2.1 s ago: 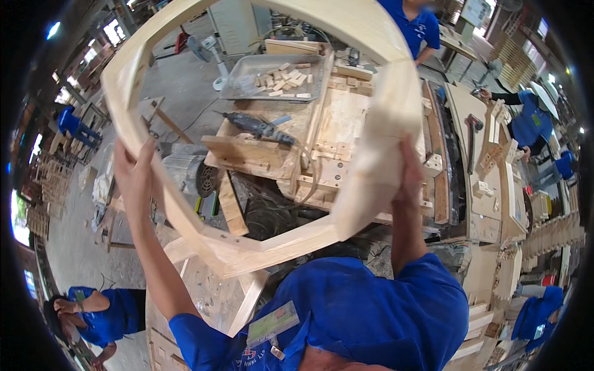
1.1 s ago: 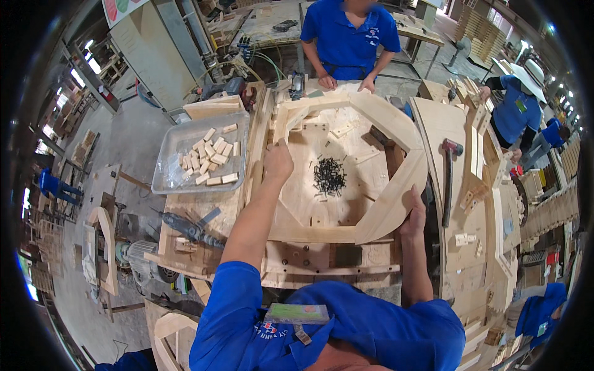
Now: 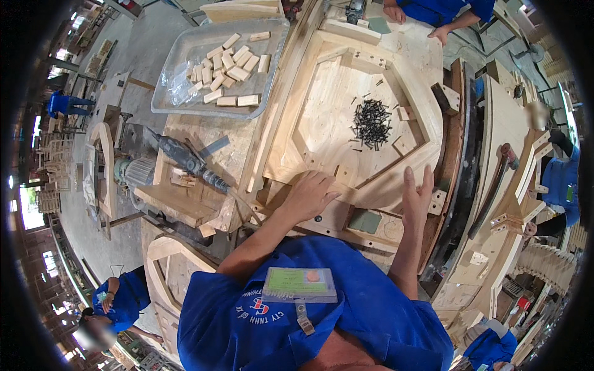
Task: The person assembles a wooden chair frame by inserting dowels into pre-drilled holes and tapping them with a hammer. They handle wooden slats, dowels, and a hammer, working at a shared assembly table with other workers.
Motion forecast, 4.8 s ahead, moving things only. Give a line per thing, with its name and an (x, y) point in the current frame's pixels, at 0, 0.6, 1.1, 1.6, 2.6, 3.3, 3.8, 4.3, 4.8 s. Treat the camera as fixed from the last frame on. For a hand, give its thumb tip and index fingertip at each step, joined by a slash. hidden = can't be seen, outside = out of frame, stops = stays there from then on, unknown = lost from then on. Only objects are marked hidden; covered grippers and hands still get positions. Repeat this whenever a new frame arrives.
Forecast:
left hand: (336, 195)/(333, 180) (332, 184)/(335, 173) (333, 186)/(333, 177) (330, 190)/(332, 176) (177, 183)/(185, 185) (176, 180)/(185, 179) (176, 181)/(183, 179) stops
right hand: (409, 170)/(424, 168) (328, 215)/(343, 185) (308, 220)/(332, 189) (310, 225)/(328, 198) (313, 220)/(331, 200) (308, 220)/(321, 201) stops

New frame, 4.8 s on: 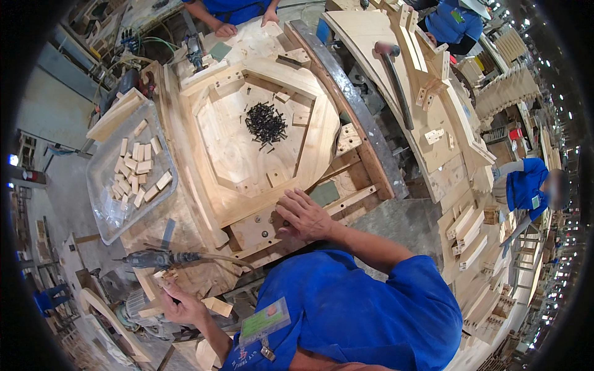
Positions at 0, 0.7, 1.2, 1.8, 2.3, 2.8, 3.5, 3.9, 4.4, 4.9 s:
left hand: (165, 283)/(169, 278) (165, 287)/(173, 287) (176, 316)/(170, 316) (169, 306)/(168, 307) (167, 305)/(168, 304) (168, 311)/(173, 308) (179, 316)/(185, 308) (165, 305)/(169, 288) (157, 298)/(171, 290) (163, 288)/(168, 284)
right hand: (282, 229)/(278, 207) (285, 229)/(281, 206) (287, 231)/(284, 208) (290, 233)/(285, 213) (291, 228)/(287, 207) (290, 228)/(287, 207) (288, 224)/(285, 203) (282, 220)/(279, 200) (328, 174)/(329, 167) (318, 161)/(310, 171)

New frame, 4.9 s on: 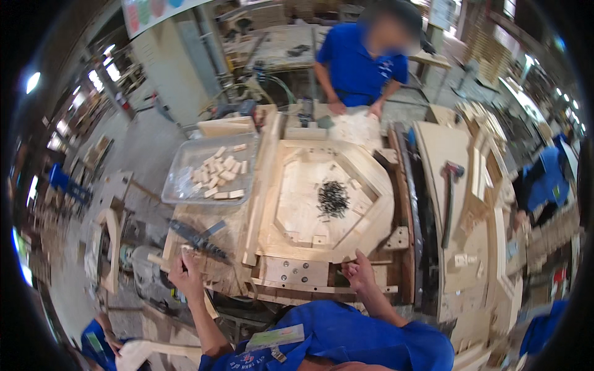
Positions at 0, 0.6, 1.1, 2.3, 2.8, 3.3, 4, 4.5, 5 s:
polygonal wooden chair frame: (323, 200) (331, 183) (345, 188) (224, 143) (147, 267) (184, 314) (212, 348) (217, 352) (212, 358)
left hand: (185, 253)/(190, 255) (286, 242)/(282, 239) (265, 246)/(262, 247) (108, 216)/(141, 215) (150, 347)/(155, 343) outside outside outside outside
right hand: (360, 249)/(351, 254) (379, 207)/(371, 203) (407, 197)/(401, 189) (457, 142)/(415, 105) (122, 231)/(128, 229) (133, 298)/(138, 291) (172, 326)/(173, 319) (175, 325)/(175, 319) (225, 344)/(220, 339)

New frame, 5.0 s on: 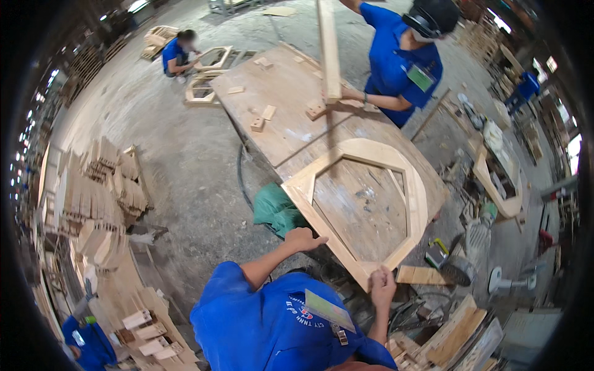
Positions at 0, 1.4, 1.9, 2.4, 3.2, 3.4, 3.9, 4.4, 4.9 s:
left hand: (328, 239)/(310, 239) (364, 245)/(358, 242) stops
right hand: (375, 274)/(380, 267) (340, 315)/(337, 317) (340, 317)/(336, 317) (340, 317)/(337, 317) (347, 313)/(344, 315) (349, 310)/(346, 312) unknown

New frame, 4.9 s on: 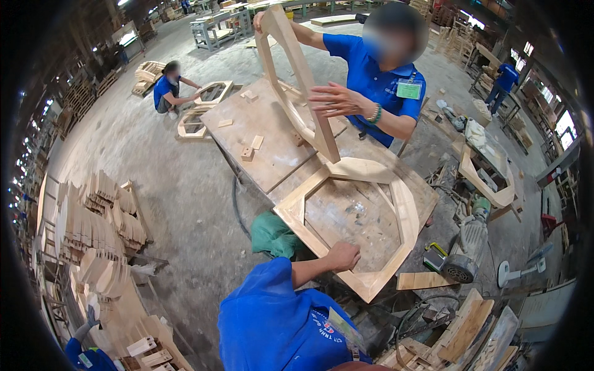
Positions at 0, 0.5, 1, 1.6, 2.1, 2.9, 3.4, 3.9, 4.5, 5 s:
left hand: (362, 256)/(357, 254) (363, 257)/(357, 254) (361, 257)/(357, 254) (362, 258)/(357, 255) (364, 252)/(359, 250) outside outside outside outside outside

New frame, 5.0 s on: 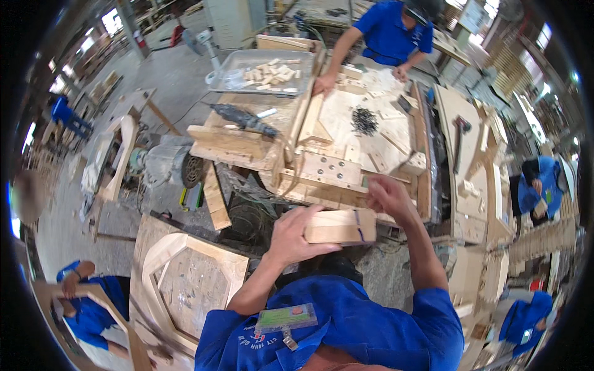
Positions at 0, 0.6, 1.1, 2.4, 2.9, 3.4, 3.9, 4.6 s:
curved wooden slat: (340, 234) (273, 230) (213, 298) (207, 261) (223, 253) (246, 186) (249, 189) (227, 213)
curved wooden slat: (340, 219) (259, 227) (198, 304) (189, 246) (207, 236) (264, 181) (275, 168) (313, 173)
small flat wooden dowel: hidden hidden (276, 81) (216, 236) (238, 225) (243, 118) (230, 115) (243, 154)
left hand: (333, 248)/(318, 208) (279, 239)/(247, 238) (194, 291)/(188, 293) (206, 262)/(187, 240) (224, 252)/(207, 226) (225, 178)/(219, 156) (240, 174)/(223, 160) (216, 185)/(216, 178)
right hand: (365, 183)/(361, 181) (285, 84)/(285, 76) (278, 83)/(276, 81) (225, 234)/(223, 229) (242, 226)/(246, 219) (266, 185)/(256, 165) (267, 171)/(268, 148) (313, 159)/(300, 155)

